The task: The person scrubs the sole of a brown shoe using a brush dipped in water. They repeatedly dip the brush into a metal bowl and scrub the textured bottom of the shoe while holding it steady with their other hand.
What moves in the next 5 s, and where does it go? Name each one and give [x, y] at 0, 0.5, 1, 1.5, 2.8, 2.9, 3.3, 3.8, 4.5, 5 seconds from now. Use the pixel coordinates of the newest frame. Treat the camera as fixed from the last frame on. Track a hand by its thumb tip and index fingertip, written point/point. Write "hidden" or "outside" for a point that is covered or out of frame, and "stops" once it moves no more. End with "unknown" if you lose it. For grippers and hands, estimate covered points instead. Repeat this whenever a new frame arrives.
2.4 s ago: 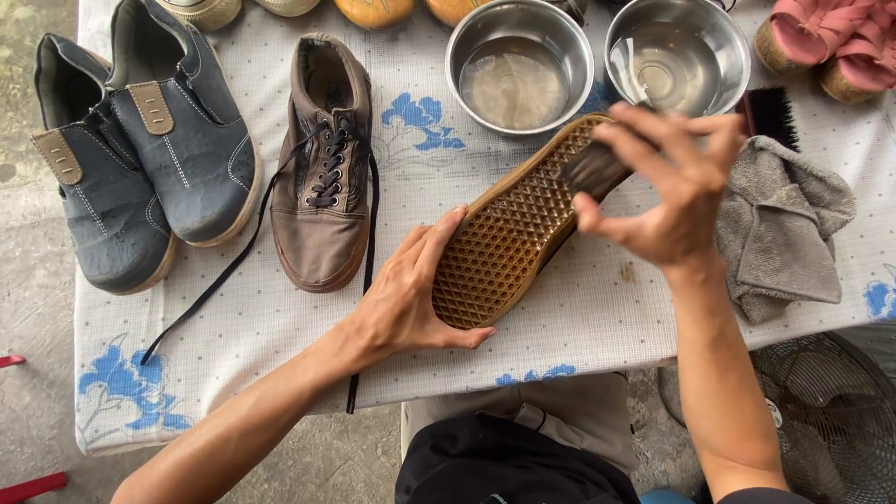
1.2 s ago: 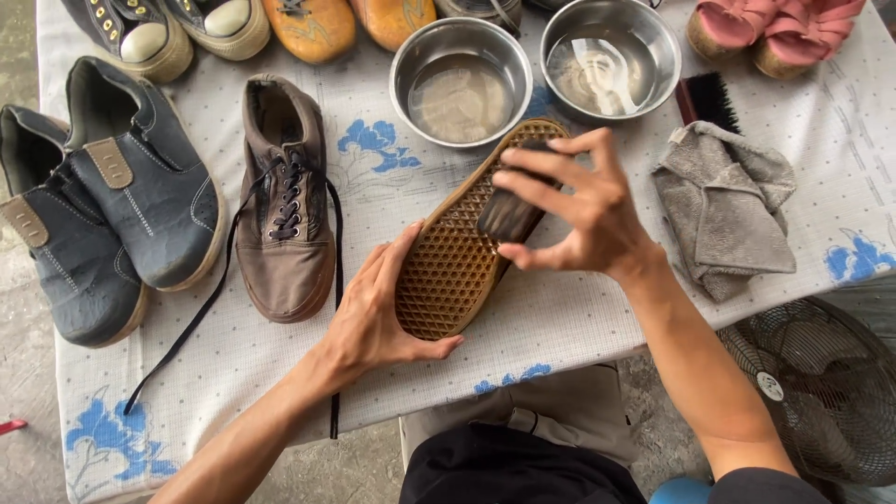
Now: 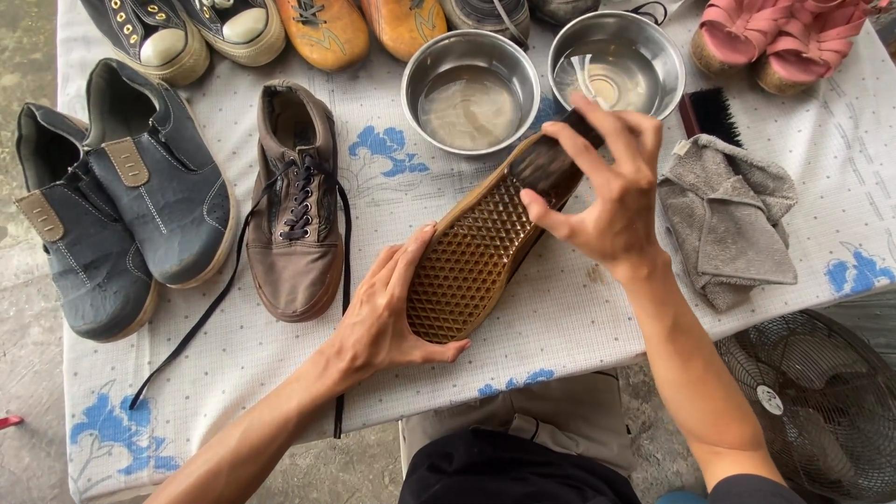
dark wooden scrub brush: [557, 151] [552, 149] [550, 147] [506, 193] [511, 202] [526, 180] [524, 185] [539, 173] [515, 209] [524, 200]
right hand: [514, 203]/[535, 137] [516, 197]/[540, 130] [510, 198]/[538, 129] [479, 251]/[491, 173] [485, 247]/[495, 172] [493, 224]/[517, 152] [494, 231]/[515, 157] [503, 216]/[527, 150] [501, 259]/[502, 186] [509, 253]/[513, 180]

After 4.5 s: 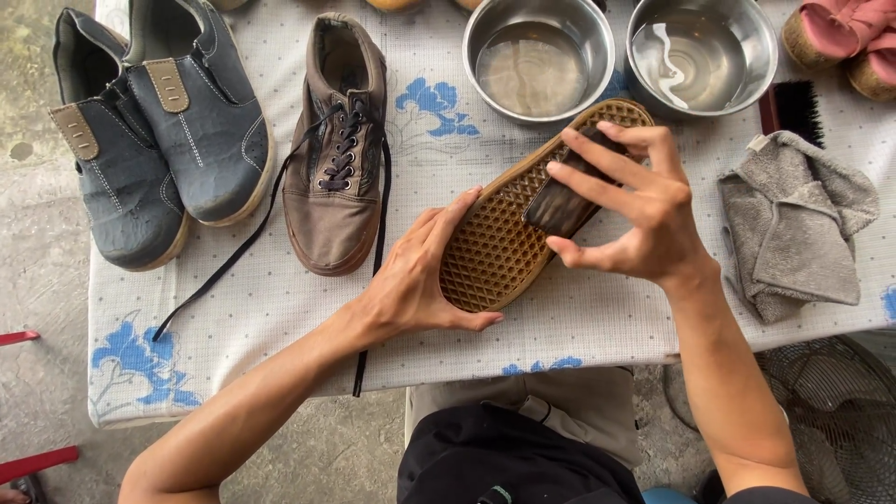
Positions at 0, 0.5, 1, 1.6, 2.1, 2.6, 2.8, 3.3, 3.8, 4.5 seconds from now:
dark wooden scrub brush: [574, 183] [586, 175] [592, 175] [621, 151] [598, 167] [606, 168] [663, 127] [649, 135] [595, 172] [594, 193]
right hand: [550, 236]/[564, 156] [559, 231]/[577, 152] [561, 236]/[580, 153] [574, 207]/[604, 133] [563, 225]/[584, 146] [574, 223]/[593, 143] [607, 183]/[644, 108] [596, 202]/[631, 118] [566, 234]/[582, 156] [574, 253]/[574, 186]

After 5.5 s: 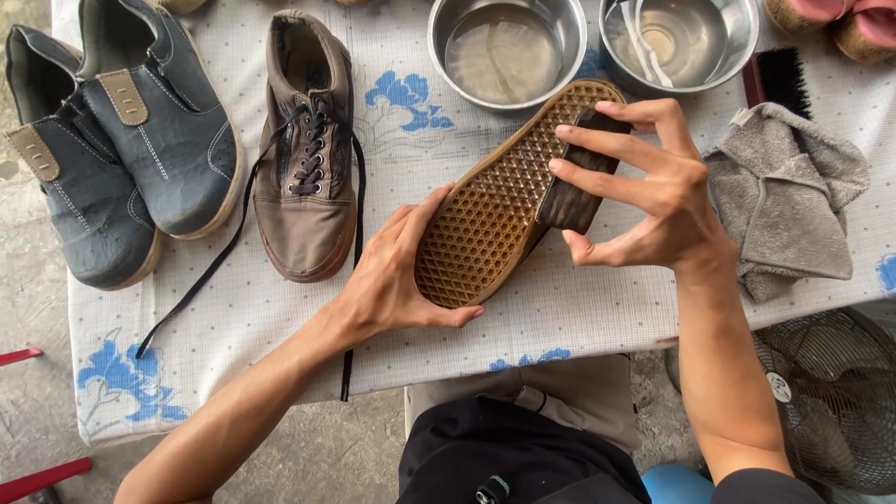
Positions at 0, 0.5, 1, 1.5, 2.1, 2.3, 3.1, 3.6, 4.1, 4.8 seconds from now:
dark wooden scrub brush: [584, 169] [586, 168] [585, 167] [570, 185] [572, 183] [604, 150] [561, 148] [547, 148] [577, 122] [559, 140]
right hand: [561, 230]/[554, 169] [567, 225]/[556, 167] [561, 222]/[553, 165] [552, 240]/[543, 176] [554, 236]/[548, 173] [555, 217]/[573, 140] [513, 206]/[548, 127] [517, 204]/[541, 125] [534, 175]/[570, 95] [523, 193]/[548, 110]

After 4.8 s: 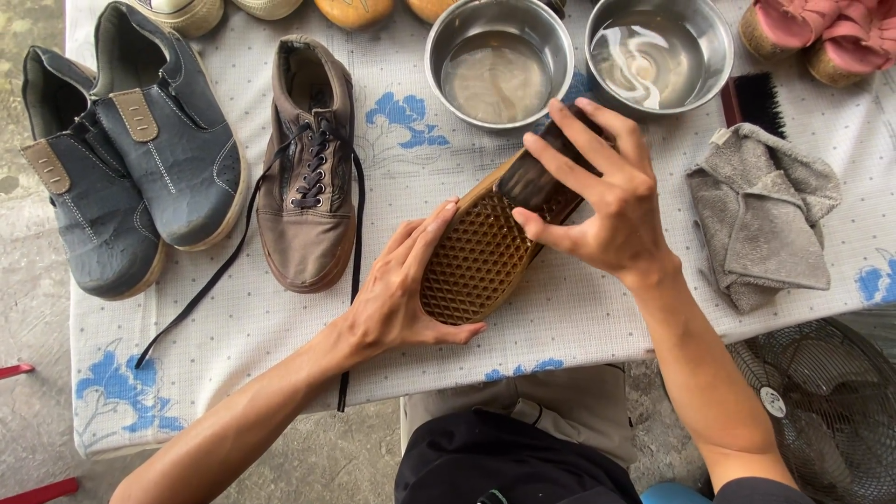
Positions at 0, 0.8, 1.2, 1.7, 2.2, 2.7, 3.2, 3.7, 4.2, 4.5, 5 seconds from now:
dark wooden scrub brush: [547, 158] [556, 167] [567, 165] [550, 179] [544, 173] [547, 171] [558, 165] [546, 190] [554, 178] [555, 181] [571, 172]
right hand: [514, 208]/[537, 130] [525, 214]/[540, 143] [535, 214]/[550, 143] [523, 232]/[531, 158] [511, 228]/[530, 149] [510, 221]/[533, 151] [520, 218]/[540, 150] [524, 237]/[522, 180] [523, 224]/[535, 157] [528, 231]/[535, 164] [537, 222]/[550, 155]

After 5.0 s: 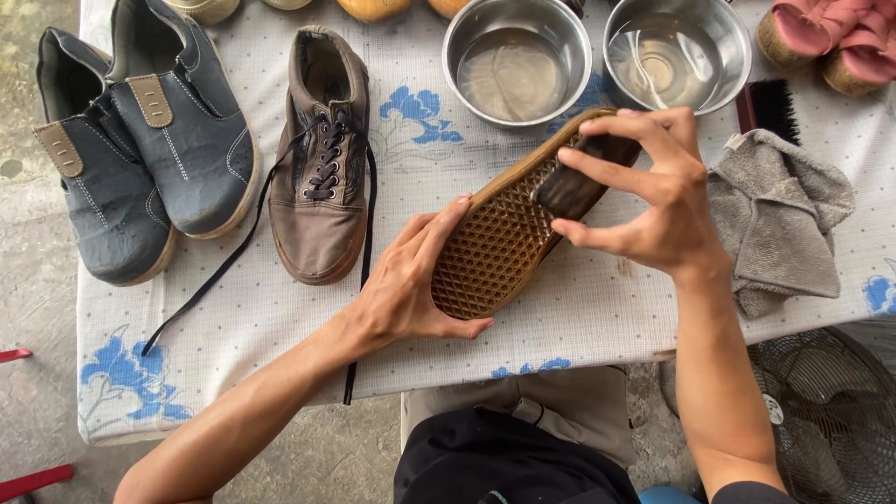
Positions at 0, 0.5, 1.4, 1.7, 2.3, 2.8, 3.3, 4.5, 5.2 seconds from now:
brown sneaker with gum waffle sole: [521, 213] [522, 216] [523, 218] [524, 220] [523, 220] [520, 219] [518, 215] [531, 220] [547, 226]
dark wooden scrub brush: [587, 172] [601, 170] [597, 155] [596, 155] [597, 134] [594, 161] [599, 158] [659, 217] [606, 195]
left hand: [490, 326]/[461, 199] [497, 332]/[463, 204] [498, 332]/[461, 204] [499, 333]/[462, 205] [497, 333]/[458, 204] [489, 331]/[461, 199] [494, 317]/[452, 185] [471, 282]/[468, 147] [501, 278]/[472, 167]
right hand: [549, 221]/[566, 154] [558, 217]/[579, 149] [547, 193]/[586, 128] [551, 194]/[585, 123] [544, 168]/[589, 108] [565, 213]/[577, 145] [578, 213]/[591, 140] [627, 273]/[661, 190] [572, 255]/[582, 185]

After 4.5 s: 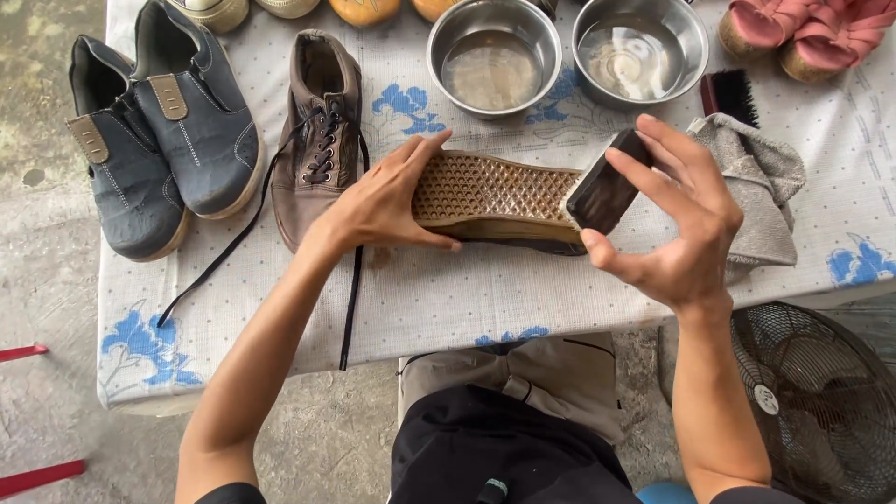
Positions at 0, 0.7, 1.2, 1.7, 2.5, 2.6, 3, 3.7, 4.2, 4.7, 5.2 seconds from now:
brown sneaker with gum waffle sole: [507, 199] [522, 204] [520, 205] [526, 203] [526, 205] [526, 204] [525, 205] [508, 200] stops
dark wooden scrub brush: [608, 182] [567, 169] [556, 188] [587, 154] [571, 167] [582, 152] [565, 175] [542, 204] [548, 192] [552, 181] [558, 145]
left hand: [453, 257]/[448, 134] [481, 254]/[453, 153] [478, 252]/[454, 152] [480, 252]/[454, 150] [479, 253]/[455, 152] [479, 252]/[455, 152] [479, 251]/[456, 152] [481, 247]/[469, 157] stops
right hand: [582, 233]/[609, 159] [540, 226]/[546, 162] [535, 238]/[535, 177] [555, 213]/[566, 152] [541, 220]/[551, 154] [551, 208]/[565, 139] [537, 232]/[540, 164] [528, 253]/[522, 189] [531, 241]/[528, 180] [530, 227]/[533, 167] [531, 197]/[537, 138]

